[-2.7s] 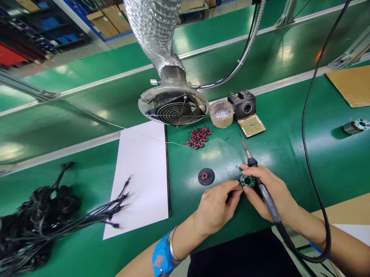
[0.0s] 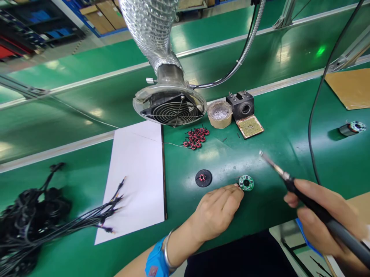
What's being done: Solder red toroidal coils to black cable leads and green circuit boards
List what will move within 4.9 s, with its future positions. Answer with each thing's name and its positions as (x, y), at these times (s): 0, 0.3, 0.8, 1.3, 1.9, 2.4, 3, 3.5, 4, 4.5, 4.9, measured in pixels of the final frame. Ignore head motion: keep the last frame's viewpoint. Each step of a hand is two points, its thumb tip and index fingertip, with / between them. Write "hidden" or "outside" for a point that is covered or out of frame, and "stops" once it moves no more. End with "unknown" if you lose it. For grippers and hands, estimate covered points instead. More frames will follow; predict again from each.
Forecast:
soldering iron: (315, 208) (267, 192) (277, 209) (280, 210) (285, 204) (290, 199) (285, 210) (282, 206) (269, 183) (264, 184) (276, 193)
motor stator with green circuit board: (246, 184) (246, 184) (249, 195) (251, 199) (254, 195) (255, 201) (254, 201) (253, 207) (251, 175) (244, 177) (244, 177)
solder wire: (120, 129) (120, 129) (120, 129) (120, 129) (120, 129) (120, 129) (120, 129) (120, 129) (116, 127) (112, 129) (108, 160)
left hand: (237, 197)/(244, 194) (237, 196)/(244, 192) (237, 193)/(241, 189) (246, 198)/(243, 207) (243, 197)/(240, 201) (239, 207)/(246, 208) (243, 202)/(241, 199) (250, 211)/(240, 190) (169, 148)/(173, 144) (164, 153)/(166, 156) (208, 186)/(216, 186)
right hand: (295, 204)/(288, 186) (251, 190)/(248, 182) (255, 200)/(253, 195) (263, 202)/(256, 206) (261, 200)/(260, 195) (259, 205)/(259, 188) (260, 204)/(259, 203) (258, 211)/(260, 205) (252, 182)/(255, 171) (244, 186)/(250, 172) (258, 184)/(256, 172)

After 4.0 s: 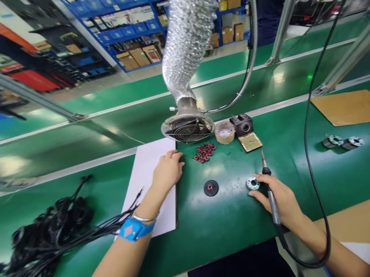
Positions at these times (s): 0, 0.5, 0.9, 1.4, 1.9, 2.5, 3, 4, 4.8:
soldering iron: (270, 191) (266, 193) (276, 198) (295, 208) (290, 205) (290, 203) (291, 203) (290, 197) (290, 194)
solder wire: (143, 144) (140, 146) (149, 167) (170, 155) (164, 158) (165, 157) stops
left hand: (182, 161)/(185, 158) (178, 166)/(179, 168) (216, 191)/(223, 191) (225, 191)/(230, 191) (227, 191)/(230, 192) (227, 191)/(231, 191) (229, 191)/(233, 191) stops
right hand: (255, 191)/(257, 180) (248, 195)/(253, 181) (260, 192)/(257, 179) (284, 207)/(276, 196) (279, 206)/(268, 197) (279, 204)/(268, 195) (279, 205)/(269, 197) (279, 202)/(268, 192) (279, 198)/(268, 191)

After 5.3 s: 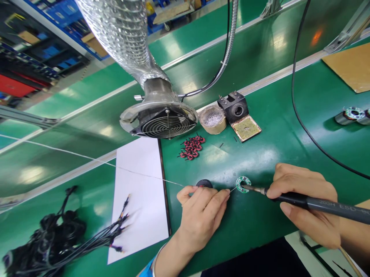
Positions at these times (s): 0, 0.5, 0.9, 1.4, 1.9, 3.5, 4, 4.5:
soldering iron: (302, 201) (301, 201) (300, 201) (302, 202) (311, 201) hidden (255, 189) (266, 196)
motor stator with green circuit board: (243, 185) (243, 185) (243, 185) (243, 185) (243, 185) (160, 167) (175, 170) (176, 170)
motor stator with green circuit board: (350, 116) (350, 116) (350, 116) (350, 116) (350, 116) hidden (245, 187) (243, 190)
solder wire: (127, 170) (165, 180) (164, 180) (165, 182) (165, 184) (178, 185) stops
left hand: (224, 193)/(228, 193) (225, 193)/(229, 192) (225, 192)/(229, 192) (224, 194)/(228, 193) (221, 195)/(226, 195) (166, 167)/(154, 150) (181, 170)/(169, 155) (223, 197)/(232, 180)

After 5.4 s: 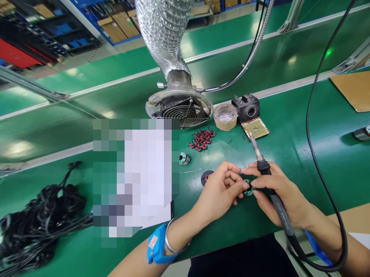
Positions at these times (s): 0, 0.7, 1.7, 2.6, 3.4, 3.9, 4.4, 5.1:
soldering iron: (273, 192) (295, 187) (294, 196) (269, 198) (267, 200) (272, 198) (301, 244) (291, 241)
left hand: (251, 183)/(239, 175) (239, 185)/(227, 182) (238, 187)/(231, 185) (237, 190)/(237, 183) (242, 192)/(243, 192) (237, 194)/(242, 194) stops
right hand: (260, 191)/(252, 187) (283, 189)/(267, 174) (282, 196)/(265, 196) (256, 193)/(249, 190) (252, 190)/(247, 192) (254, 193)/(250, 187) (292, 232)/(276, 223) (283, 233)/(267, 223)

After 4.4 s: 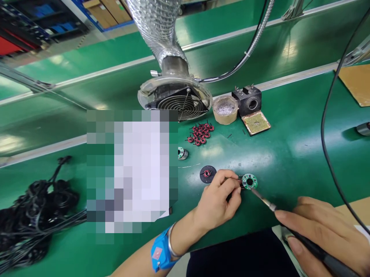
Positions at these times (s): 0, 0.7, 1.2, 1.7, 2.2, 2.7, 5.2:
soldering iron: (305, 240) (294, 237) (295, 235) (280, 193) (271, 192) (299, 207) (271, 177)
left hand: (237, 189)/(241, 190) (237, 189)/(241, 189) (237, 188)/(240, 188) (235, 189)/(234, 186) (243, 190)/(247, 186) (238, 190)/(240, 185) (243, 189)/(245, 186)
right hand: (295, 228)/(279, 219) (285, 229)/(269, 219) (290, 229)/(274, 221) (259, 192)/(258, 182) (255, 191)/(251, 178) (278, 199)/(269, 180) (253, 194)/(251, 191)

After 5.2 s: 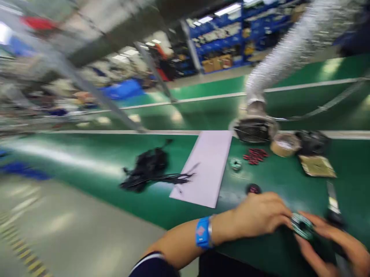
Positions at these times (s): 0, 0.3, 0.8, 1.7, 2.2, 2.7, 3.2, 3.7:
soldering iron: (336, 227) (361, 267) (354, 255) (363, 269) (355, 268) (327, 245) (319, 239) (315, 235)
motor stator with green circuit board: (302, 225) (312, 233) (309, 231) (312, 238) (308, 241) (300, 219) (298, 220) (296, 218)
left hand: (294, 224)/(297, 223) (295, 222)/(293, 226) (293, 227)/(295, 234) (305, 234)/(296, 221) (307, 238)/(294, 229) (238, 177)/(240, 176) (235, 182)/(235, 183) (232, 184)/(234, 187)
right hand: (305, 236)/(308, 227) (318, 243)/(324, 236) (311, 243)/(321, 228) (315, 252)/(330, 243) (314, 252)/(324, 247) (302, 231)/(308, 220) (292, 228)/(303, 217) (294, 226)/(298, 216)

